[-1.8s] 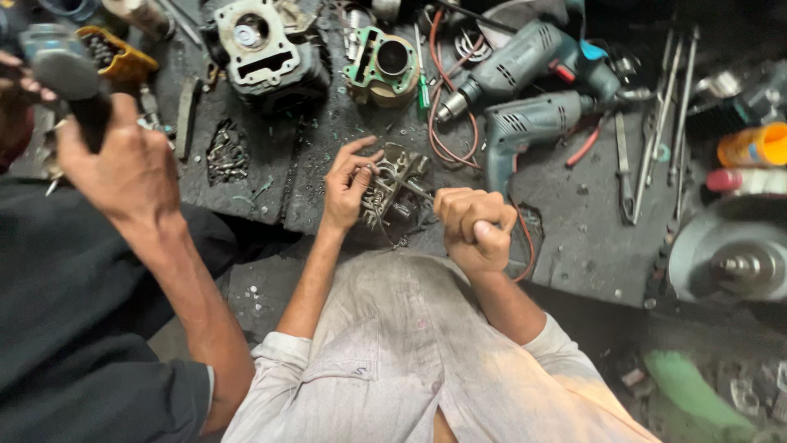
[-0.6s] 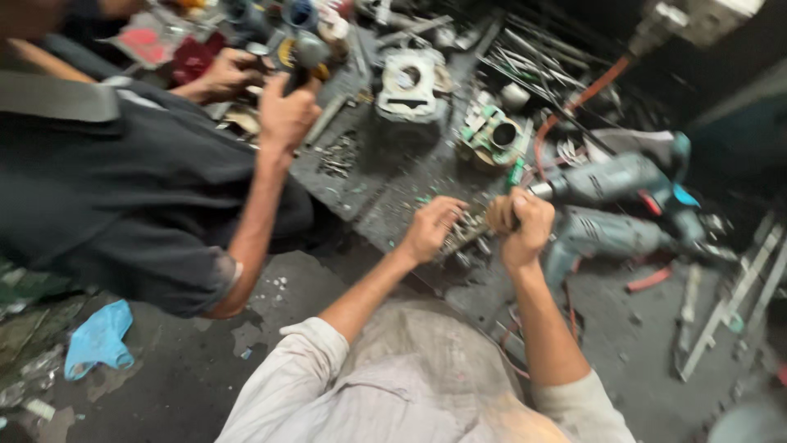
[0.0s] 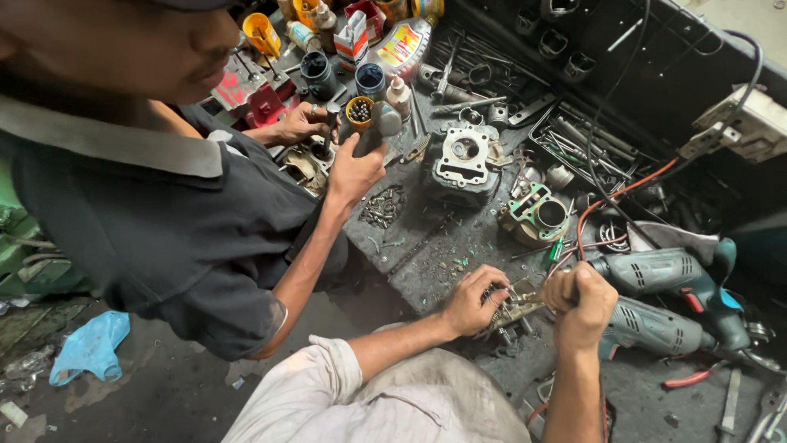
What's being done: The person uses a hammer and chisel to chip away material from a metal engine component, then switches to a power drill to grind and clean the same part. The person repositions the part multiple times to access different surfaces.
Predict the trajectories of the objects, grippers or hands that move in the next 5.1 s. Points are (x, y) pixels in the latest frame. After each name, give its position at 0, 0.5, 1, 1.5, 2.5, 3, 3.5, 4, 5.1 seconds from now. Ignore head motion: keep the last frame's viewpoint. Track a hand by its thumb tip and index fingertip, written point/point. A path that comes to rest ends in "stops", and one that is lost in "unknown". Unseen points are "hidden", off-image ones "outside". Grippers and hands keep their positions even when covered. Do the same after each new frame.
small finned metal cylinder head: (514, 310) (504, 310) (505, 316) (505, 314) (505, 314) (502, 305) (519, 336) (527, 352) (520, 358)
long green-handled screwdriver used as a chisel: (559, 295) (537, 305) (529, 310) (533, 310) (533, 311) (611, 385) (630, 420) (616, 398) (596, 385)
left hand: (506, 294)/(504, 284) (504, 293)/(501, 285) (506, 292)/(503, 290) (507, 296)/(509, 287) (507, 295)/(507, 290) (493, 279)/(503, 274) (495, 290)/(492, 310) (505, 310)/(499, 327) (498, 310)/(495, 331)
right hand: (583, 270)/(567, 295) (552, 291)/(542, 311) (536, 294)/(534, 315) (563, 307)/(557, 327) (552, 299)/(542, 321) (718, 441)/outside outside (686, 442)/outside (664, 442)/outside

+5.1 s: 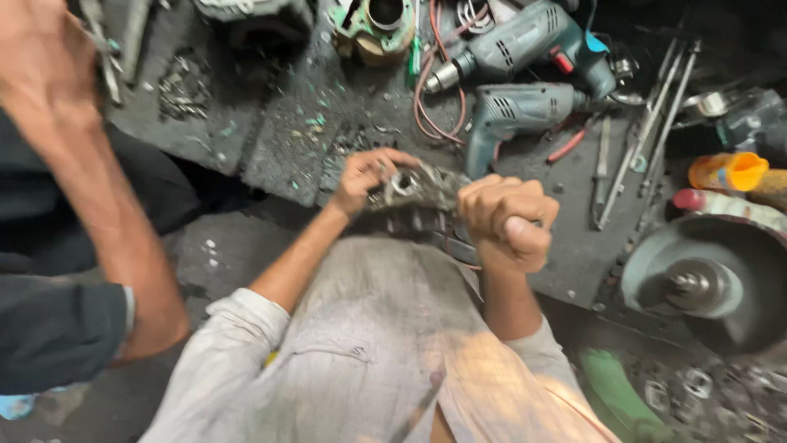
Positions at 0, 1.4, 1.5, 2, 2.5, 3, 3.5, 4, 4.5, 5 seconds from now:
small finned metal cylinder head: (416, 197) (427, 178) (423, 180) (425, 190) (439, 189) (434, 181) (415, 159) (410, 153) (395, 169) (377, 163)
long green-handled screwdriver used as a chisel: (465, 207) (469, 187) (510, 202) (474, 188) (505, 190) (510, 203) (517, 199) (537, 209) (537, 233) (438, 157)
left hand: (377, 159)/(386, 180) (395, 152)/(403, 171) (393, 153)/(402, 172) (404, 167)/(411, 184) (407, 164)/(416, 182) (413, 171)/(420, 183) (433, 198)/(437, 183) (428, 209)/(442, 138) (402, 186)/(375, 122) (388, 181)/(357, 121)
right hand: (531, 238)/(527, 244) (520, 222)/(528, 233) (547, 243)/(541, 252) (505, 230)/(507, 226) (584, 240)/(584, 239) (599, 249)/(583, 244) (619, 229)/(589, 236) (614, 253)/(590, 262) (617, 286)/(584, 290) (488, 195)/(494, 215)

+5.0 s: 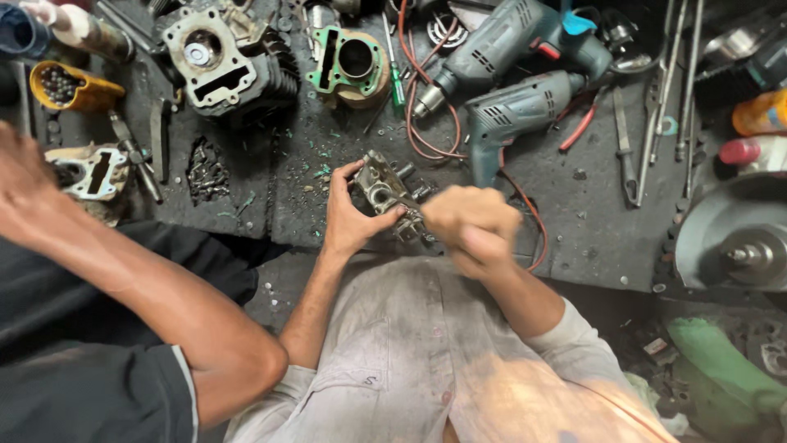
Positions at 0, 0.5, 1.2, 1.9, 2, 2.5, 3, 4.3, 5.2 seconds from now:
small finned metal cylinder head: (387, 194) (381, 197) (380, 198) (381, 197) (382, 195) (401, 192) (411, 185) (404, 198) (400, 205)
long green-handled screwdriver used as a chisel: (421, 207) (444, 223) (429, 223) (425, 213) (383, 207) (468, 210) (501, 214) (427, 209) (450, 232)
left hand: (401, 209)/(360, 161) (396, 214)/(356, 168) (400, 217)/(356, 169) (404, 218)/(360, 170) (403, 217)/(359, 167) (442, 204)/(378, 154) (445, 201)/(387, 145) (412, 226)/(391, 194) (391, 226)/(373, 198)
right hand: (474, 237)/(490, 248) (563, 283)/(543, 266) (500, 258)/(520, 249) (511, 256)/(525, 260) (435, 219)/(441, 226) (581, 237)/(571, 239) (520, 251)/(539, 252) (467, 232)/(482, 236) (501, 260)/(515, 259)

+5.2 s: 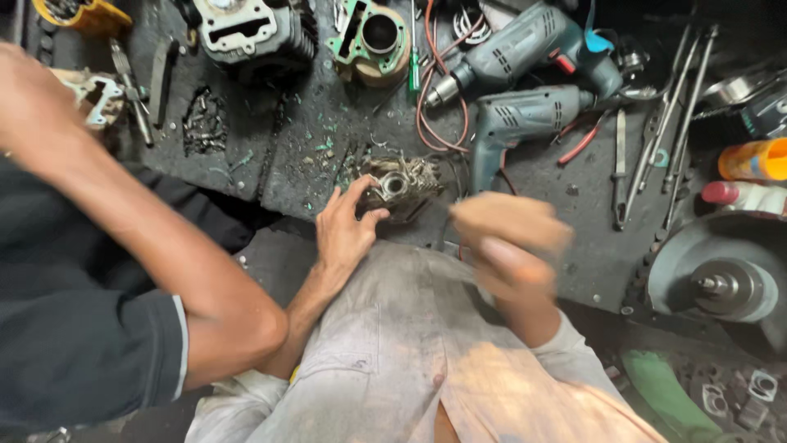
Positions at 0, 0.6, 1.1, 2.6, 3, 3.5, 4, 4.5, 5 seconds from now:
small finned metal cylinder head: (400, 187) (399, 183) (369, 155) (370, 162) (374, 164) (371, 167) (371, 167) (371, 167) (377, 159)
long green-handled screwdriver used as a chisel: (453, 210) (465, 205) (647, 173) (641, 123) stops
grey power drill with grinding bit: (526, 116) (526, 116) (526, 116) (527, 122) (586, 212) (567, 273) (546, 262) (565, 237) (625, 273)
left hand: (385, 210)/(372, 179) (384, 207)/(371, 175) (346, 163)/(327, 125) (357, 155)/(346, 128) (333, 169)/(334, 159) (523, 173)/(571, 198) (529, 160)/(539, 180) (518, 199)/(490, 141) (373, 198)/(384, 124)
right hand: (495, 248)/(507, 251) (512, 245)/(517, 254) (732, 180)/(690, 194) (474, 158)/(544, 122) (574, 270)/(611, 224) (571, 374)/(577, 277) (526, 313)/(544, 262) (555, 312)/(544, 257) (585, 339)/(607, 289)

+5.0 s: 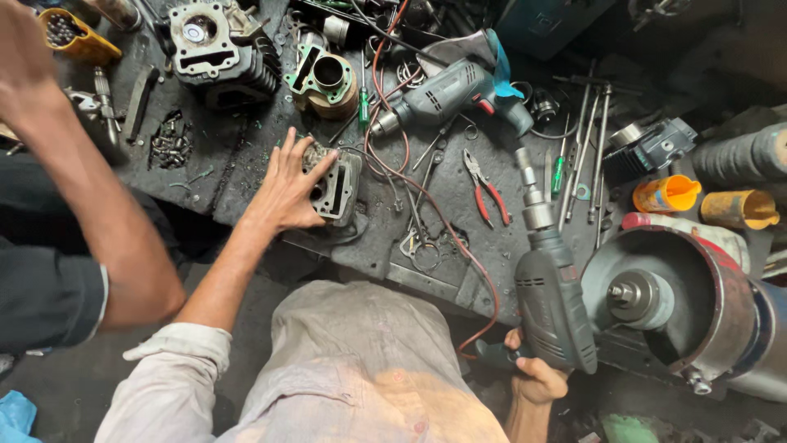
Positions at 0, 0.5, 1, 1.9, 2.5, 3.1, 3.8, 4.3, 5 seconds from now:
small finned metal cylinder head: (330, 182) (350, 202) (393, 179) (372, 215) (394, 212) (401, 216) (396, 215) (397, 216) (402, 220)
grey power drill with grinding bit: (551, 289) (519, 291) (516, 291) (459, 314) (478, 320) (460, 287) (384, 190) (299, 162) (444, 277)
left hand: (327, 222)/(337, 152) (349, 246)/(365, 175) (410, 211)/(395, 144) (349, 179)/(348, 177) (387, 171)/(401, 158) (373, 189)/(385, 180) (376, 183)/(386, 170) (380, 181)/(386, 164) (372, 188)/(379, 175)
right hand: (527, 366)/(546, 314) (501, 364)/(514, 322) (514, 366)/(517, 325) (496, 384)/(502, 319) (511, 410)/(523, 337) (519, 379)/(509, 290) (497, 233)/(459, 176) (418, 198)/(410, 174) (484, 375)/(496, 286)

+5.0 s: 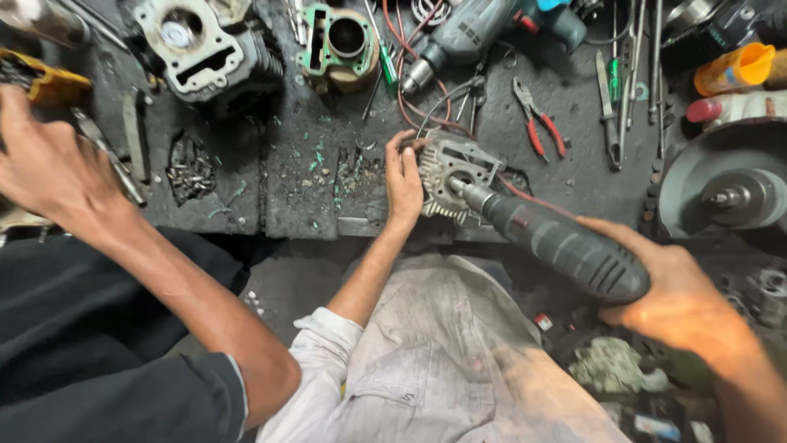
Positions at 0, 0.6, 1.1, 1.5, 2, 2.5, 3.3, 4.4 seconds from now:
small finned metal cylinder head: (455, 178) (434, 169) (437, 167) (449, 174) (456, 175) (446, 175) stops
grey power drill with grinding bit: (556, 240) (525, 264) (521, 272) (529, 282) (585, 141) (508, 194) (527, 287) (584, 269)
left hand: (408, 151)/(411, 134) (406, 138)/(405, 126) (409, 137)/(409, 126) (414, 150)/(413, 138) (426, 148)/(427, 133) (425, 147)/(425, 134) (419, 149)/(419, 137) (409, 150)/(413, 138)
right hand: (600, 314)/(585, 225) (563, 319)/(541, 236) (557, 327)/(545, 245) (563, 336)/(553, 251) (674, 183)/(615, 129) (585, 214)/(527, 183) (568, 346)/(541, 253) (597, 336)/(592, 299)

